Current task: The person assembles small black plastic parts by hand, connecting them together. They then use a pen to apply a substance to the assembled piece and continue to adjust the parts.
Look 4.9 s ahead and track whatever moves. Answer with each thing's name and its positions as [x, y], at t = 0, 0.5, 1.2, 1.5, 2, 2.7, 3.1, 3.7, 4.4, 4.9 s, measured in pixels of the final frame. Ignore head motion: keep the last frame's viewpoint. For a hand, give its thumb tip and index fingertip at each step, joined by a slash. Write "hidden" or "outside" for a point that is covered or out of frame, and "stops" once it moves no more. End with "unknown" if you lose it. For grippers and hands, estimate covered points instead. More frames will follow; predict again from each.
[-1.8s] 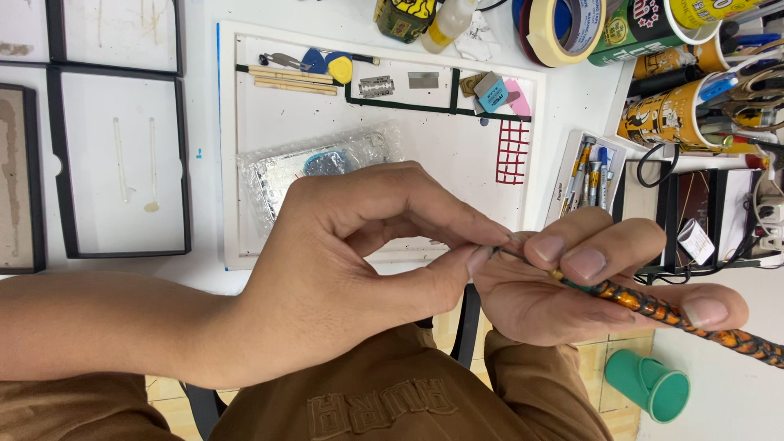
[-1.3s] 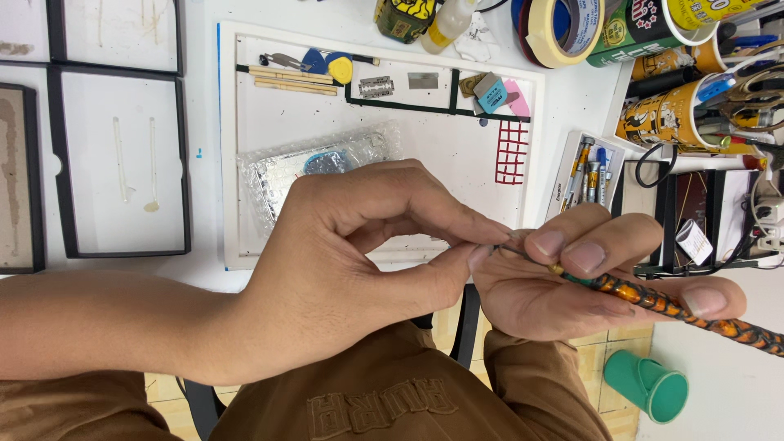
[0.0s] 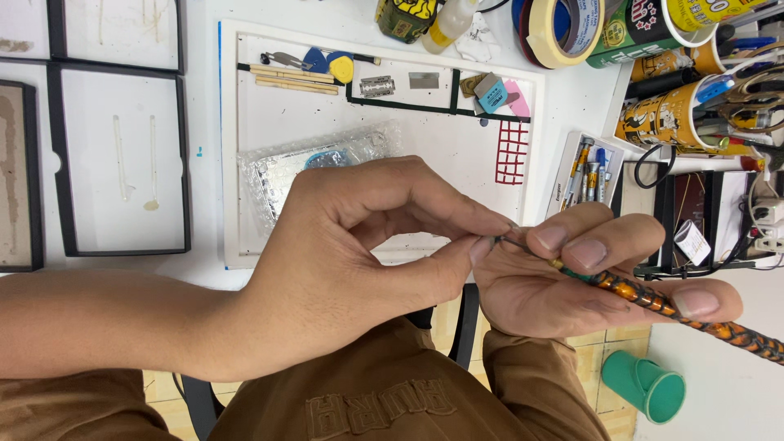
orange and black patterned pen tool: [649, 299] [644, 307] [638, 323] [638, 322] [642, 307] [643, 301] [642, 298] [644, 298] [646, 290] [645, 289]
right hand: [623, 305]/[690, 305] [616, 312]/[674, 312] [599, 312]/[654, 329] [598, 314]/[654, 327] [594, 295]/[656, 307] [599, 295]/[666, 304] [599, 291]/[673, 300] [603, 294]/[669, 300] [612, 299]/[683, 293] [611, 297]/[696, 285]

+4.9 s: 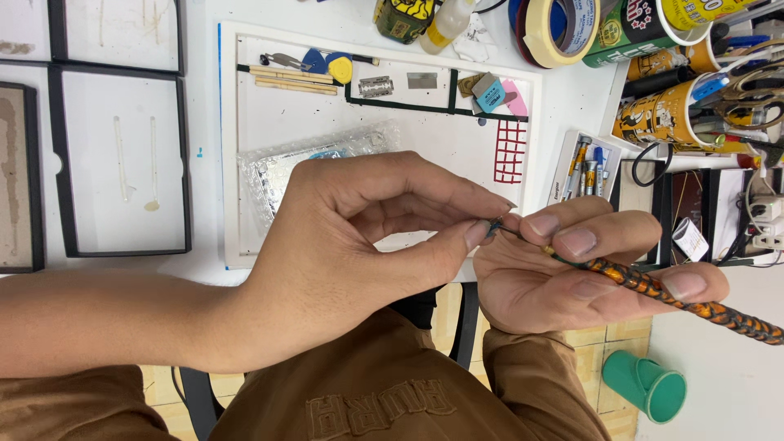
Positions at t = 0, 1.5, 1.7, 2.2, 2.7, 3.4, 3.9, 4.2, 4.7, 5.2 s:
orange and black patterned pen tool: [642, 283] [652, 274] [653, 272] [653, 270] [660, 248] [665, 234] [664, 238] [664, 241] [665, 242] [673, 247]
right hand: [609, 291]/[692, 278] [624, 278]/[688, 269] [614, 271]/[686, 261] [629, 279]/[693, 255] [610, 248]/[688, 224] [613, 237]/[681, 209] [606, 239]/[677, 212] [600, 239]/[668, 219] [602, 240]/[676, 216] [599, 237]/[670, 221]

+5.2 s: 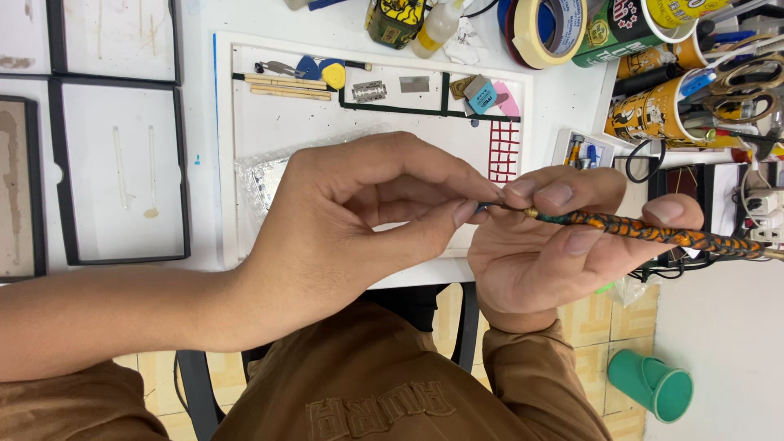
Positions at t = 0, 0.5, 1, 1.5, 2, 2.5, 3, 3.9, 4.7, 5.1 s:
small black flex cable part: [480, 209] [485, 198] [485, 199] [483, 197] [256, 133] [455, 220] [500, 286] [474, 259] [471, 259] [480, 259]
orange and black patterned pen tool: [633, 228] [643, 225] [644, 224] [659, 221] [563, 76] [587, 220] stops
left hand: [467, 213]/[488, 198] [469, 207]/[479, 169] [471, 206]/[486, 179] [467, 202]/[482, 177] [236, 126]/[206, 87] [443, 228]/[453, 190] [483, 286]/[507, 266] [472, 277]/[493, 271] [471, 277]/[490, 272] [465, 279]/[488, 241]
right hand: [583, 229]/[651, 212] [584, 219]/[649, 204] [587, 220]/[651, 197] [640, 226]/[707, 182] [544, 110]/[551, 104] [610, 185]/[621, 190] [532, 291]/[558, 287] [495, 261]/[515, 274] [497, 262]/[525, 269] [496, 251]/[509, 243]

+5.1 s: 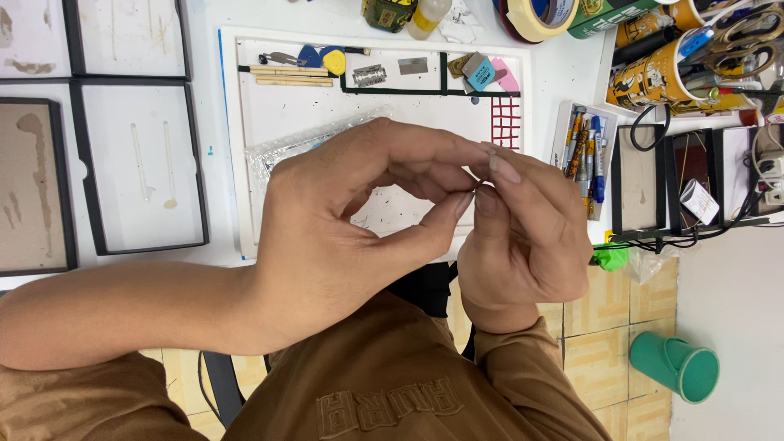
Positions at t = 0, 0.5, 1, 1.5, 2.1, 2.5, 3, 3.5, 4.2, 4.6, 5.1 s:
small black flex cable part: [477, 185] [475, 177] [473, 175] [469, 172] [467, 170] [471, 173] [467, 169] [463, 168] [461, 164] [458, 156] [458, 148]
left hand: [462, 199]/[479, 152] [467, 192]/[475, 151] [465, 192]/[472, 146] [460, 189]/[471, 138] [455, 184]/[472, 145] [459, 186]/[476, 151] [452, 181]/[480, 138] [452, 179]/[476, 149] [449, 174]/[472, 140] [453, 160]/[467, 126] [457, 153]/[468, 116]
right hand: [493, 185]/[504, 172] [486, 181]/[499, 172] [481, 183]/[493, 176] [479, 182]/[492, 177] [476, 176]/[489, 174] [477, 168]/[495, 169] [487, 174]/[496, 161] [496, 171]/[492, 161] [495, 172]/[489, 162] [498, 177]/[493, 167] [508, 279]/[529, 276]

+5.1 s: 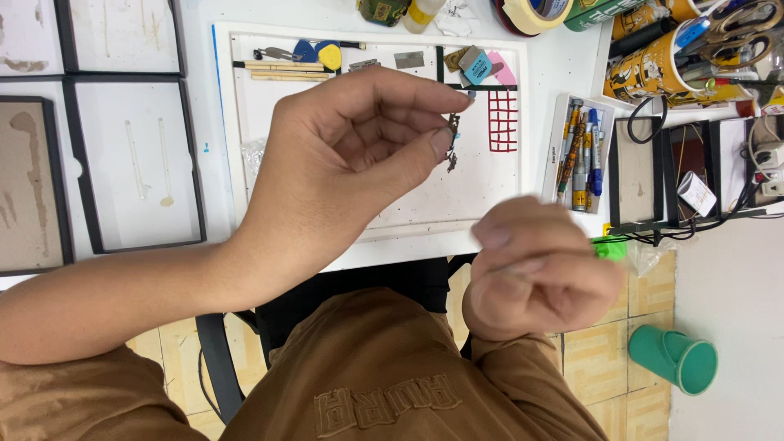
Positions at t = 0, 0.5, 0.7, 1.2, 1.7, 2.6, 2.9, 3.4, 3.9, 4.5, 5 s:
small black flex cable part: [452, 140] [466, 168] [465, 175] [474, 210] [478, 204] [474, 203] [468, 207] [463, 207] [461, 202] [460, 182] [481, 198]
left hand: [451, 144]/[461, 107] [459, 161]/[471, 132] [461, 169]/[469, 146] [469, 202]/[486, 185] [468, 206]/[487, 186] [472, 203]/[480, 187] [471, 198]/[474, 182] [465, 191]/[470, 175] [463, 185]/[468, 169] [460, 167]/[468, 151] [474, 185]/[479, 164]
right hand: [504, 270]/[524, 267] [270, 388]/[252, 385] [288, 386]/[283, 383] [495, 199]/[519, 191] [482, 194]/[502, 190] [487, 192]/[494, 195] [488, 194]/[491, 198] [486, 202]/[488, 200] [482, 206]/[484, 201] [441, 349]/[441, 339] [302, 393]/[284, 403]

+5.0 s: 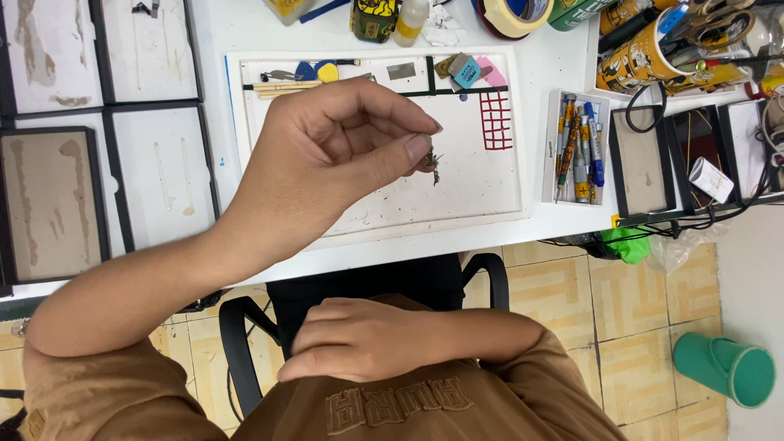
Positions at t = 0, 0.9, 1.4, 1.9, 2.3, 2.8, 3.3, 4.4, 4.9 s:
small black flex cable part: [432, 162] [436, 119] [447, 119] [452, 121] [449, 120] [452, 127] stops
left hand: [424, 150]/[428, 132] [428, 114]/[425, 95] [434, 114]/[430, 95] [438, 125]/[432, 108] [440, 130]/[434, 113] [445, 128]/[443, 114] [434, 122]/[428, 121] [438, 126]/[428, 128] [449, 142]/[446, 120]
right hand: [301, 366]/[284, 374] [441, 174]/[443, 92] [434, 135]/[467, 117] [454, 130]/[469, 128] [463, 129]/[467, 124] [458, 118]/[468, 118] [459, 116]/[464, 113] [460, 122]/[458, 119] [468, 129]/[466, 125]

